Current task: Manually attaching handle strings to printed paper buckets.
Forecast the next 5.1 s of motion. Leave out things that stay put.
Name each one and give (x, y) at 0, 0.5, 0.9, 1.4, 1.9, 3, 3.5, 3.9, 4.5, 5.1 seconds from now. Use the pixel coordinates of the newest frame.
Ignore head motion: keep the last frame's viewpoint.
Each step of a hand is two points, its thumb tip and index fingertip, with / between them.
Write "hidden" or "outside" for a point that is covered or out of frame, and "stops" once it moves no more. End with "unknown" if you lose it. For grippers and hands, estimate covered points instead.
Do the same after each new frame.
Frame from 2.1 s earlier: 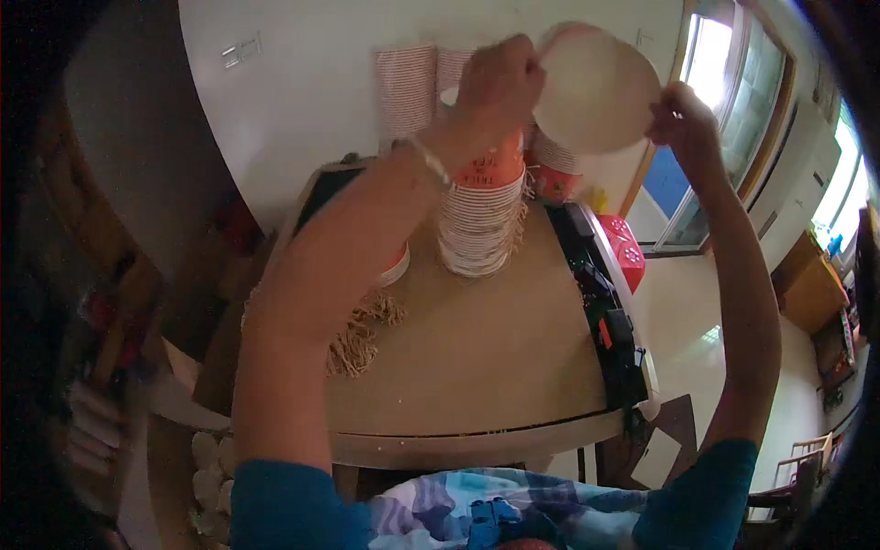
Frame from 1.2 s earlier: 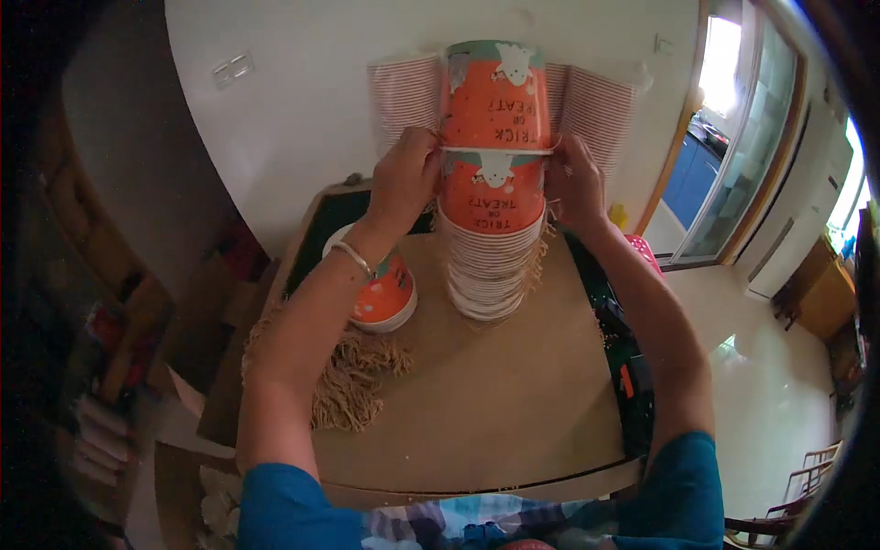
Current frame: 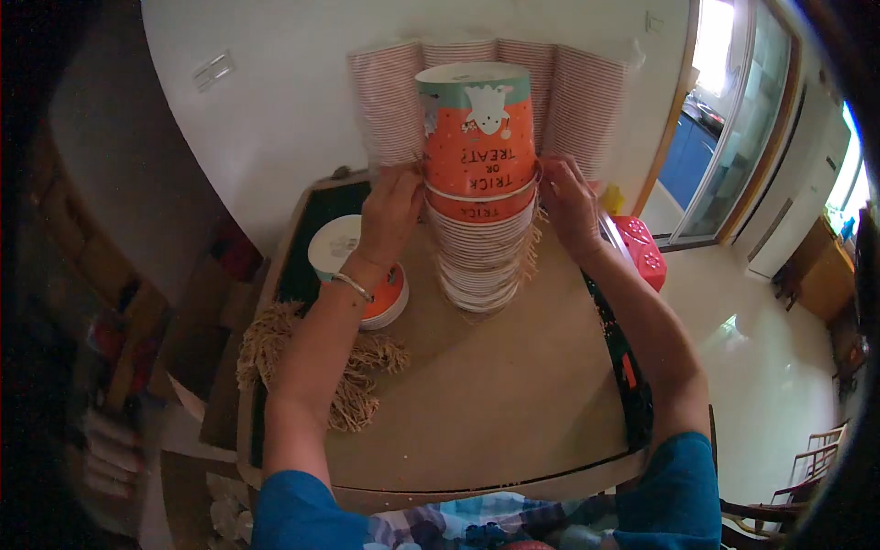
orange printed paper bucket: (477, 132) (477, 142) (477, 145) (476, 151) stops
left hand: (416, 189)/(416, 177) (410, 199)/(416, 186) (411, 197)/(418, 185) (407, 202)/(415, 192) (401, 222)/(399, 213) (418, 198)/(415, 162) (422, 198)/(418, 167) (418, 201)/(413, 169) (420, 205)/(418, 173) (342, 236)/(328, 218)
right hand: (543, 181)/(542, 165) (544, 192)/(539, 177) (545, 196)/(540, 183) (544, 205)/(539, 192) (554, 193)/(554, 190) (533, 209)/(537, 212) (529, 200)/(528, 208) (539, 203)/(540, 208) (544, 203)/(542, 210) (459, 320)/(461, 316)

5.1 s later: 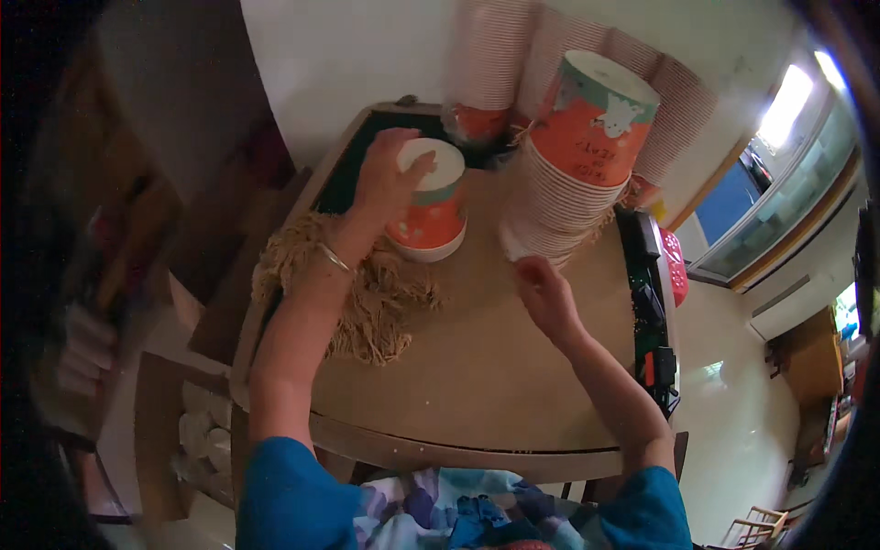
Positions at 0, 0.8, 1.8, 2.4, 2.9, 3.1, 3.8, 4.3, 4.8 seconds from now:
orange printed paper bucket: (428, 192) (423, 192) (426, 193) (421, 173) (297, 164) (313, 301) (428, 424) (503, 386) (486, 375)
left hand: (427, 157)/(414, 136) (437, 194)/(400, 129) (434, 195)/(400, 131) (429, 160)/(389, 102) (200, 147)/(209, 123) (217, 297)/(245, 269) (355, 402)/(391, 373) (381, 373)/(401, 374) (380, 378)/(403, 372)
right hand: (518, 276)/(520, 272) (468, 225)/(469, 198) (458, 279)/(448, 249) (455, 278)/(445, 249) (484, 281)/(482, 266) (495, 312)/(492, 290) (484, 389)/(479, 376) (550, 347)/(558, 345) (538, 335)/(545, 333)

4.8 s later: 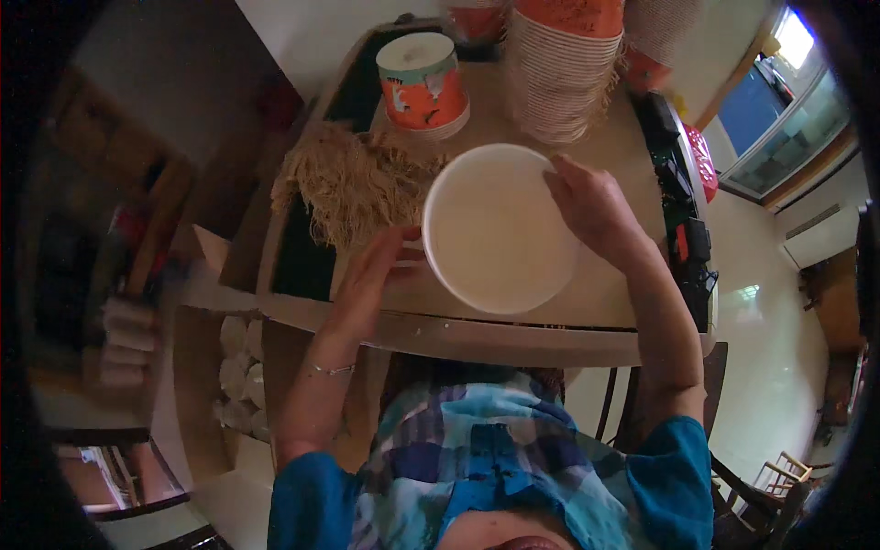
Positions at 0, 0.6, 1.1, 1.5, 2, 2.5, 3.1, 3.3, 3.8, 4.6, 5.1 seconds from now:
orange printed paper bucket: (503, 228) (489, 221) (510, 208) (517, 195) (515, 228) (500, 241) (498, 233) (496, 233) (498, 234) stops
piece of tan twine: hidden hidden hidden hidden hidden hidden hidden (342, 235) (359, 255) (420, 324) (464, 298)
left hand: (390, 235)/(416, 234) (384, 225)/(407, 217) (403, 230)/(419, 256) (392, 224)/(410, 248) (371, 238)/(374, 245) (331, 265)/(329, 260) (351, 247)/(343, 240) (349, 247)/(343, 242) (362, 280)/(357, 275) (409, 327)/(402, 319) (449, 297)/(449, 300)
right hand: (550, 179)/(558, 178) (564, 178)/(564, 167) (559, 176)/(570, 178) (566, 164)/(569, 182) (565, 201)/(577, 227) (534, 306)/(544, 290) (494, 306)/(490, 296) (488, 307)/(485, 294) (484, 310)/(481, 289) (436, 336)/(429, 322) (478, 312)/(477, 307)

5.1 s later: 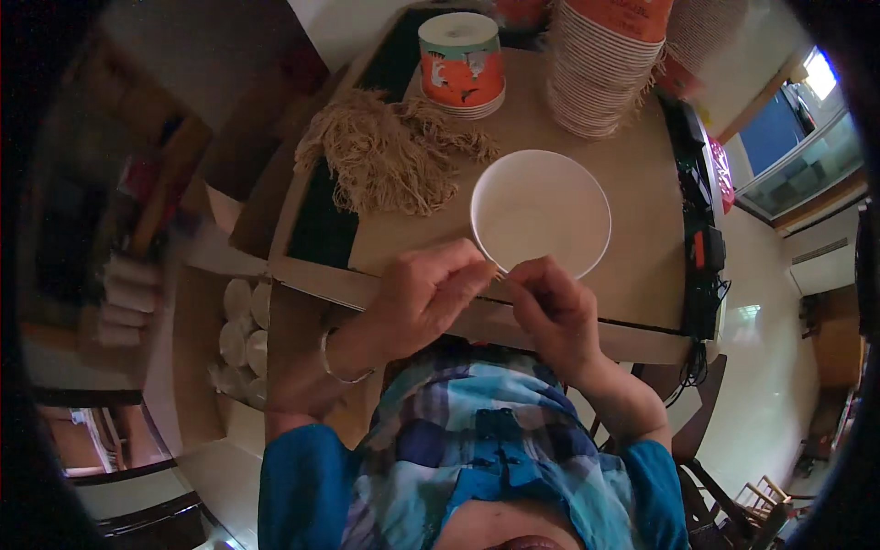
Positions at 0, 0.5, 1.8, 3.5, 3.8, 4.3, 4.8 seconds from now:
piece of tan twine: (499, 275) (514, 290) (497, 223) (484, 238) stops
left hand: (487, 272)/(484, 275) (512, 286)/(505, 291) (449, 238)/(452, 230) (464, 255)/(462, 235) stops
right hand: (511, 291)/(510, 286) (519, 308)/(520, 297) (522, 226)/(522, 224) (499, 240)/(500, 252) (498, 243)/(499, 253) (489, 241)/(490, 251) (483, 237)/(482, 247)

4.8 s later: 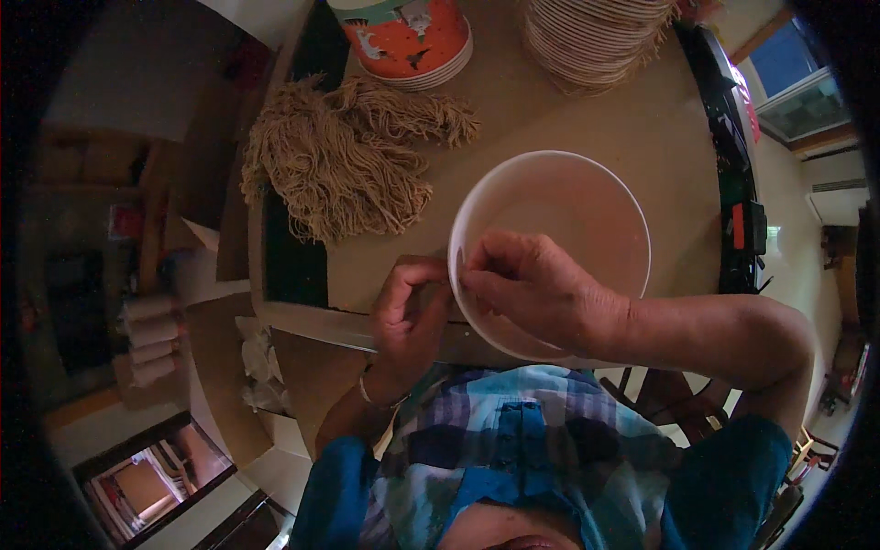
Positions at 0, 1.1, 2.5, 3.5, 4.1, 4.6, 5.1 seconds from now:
orange printed paper bucket: (549, 256) (531, 260) (536, 315) stops
piece of tan twine: (459, 279) (446, 278) (479, 256) (474, 267) (474, 297) (475, 295) (467, 283)
left hand: (447, 290)/(445, 274) (431, 279)/(426, 272) (479, 243)/(478, 229) (480, 246)/(497, 226) (463, 325)/(456, 306) (477, 318)/(467, 305) (453, 310)/(446, 307)
right hand: (465, 283)/(468, 290) (462, 285)/(465, 286) (496, 302)/(468, 278) (492, 287)/(497, 292) (485, 271)/(484, 287) unknown

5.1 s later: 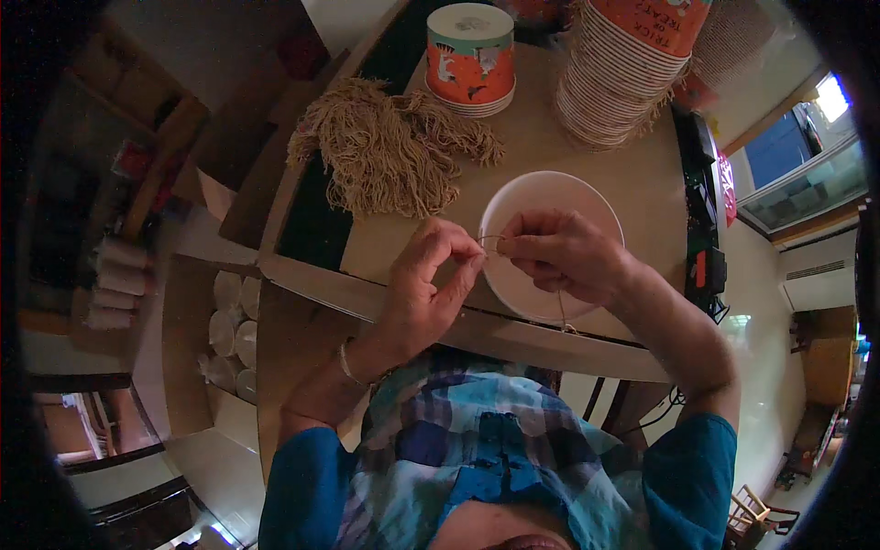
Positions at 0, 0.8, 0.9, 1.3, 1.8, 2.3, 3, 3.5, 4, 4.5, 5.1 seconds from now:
left hand: (476, 261)/(475, 253) (489, 241)/(494, 228) (491, 240)/(496, 226) (479, 241)/(483, 223) (485, 258)/(496, 238) (484, 246)/(483, 235) (476, 238)/(472, 223) (478, 240)/(483, 226) (480, 242)/(481, 230) (481, 239)/(483, 231) (473, 244)/(477, 231)

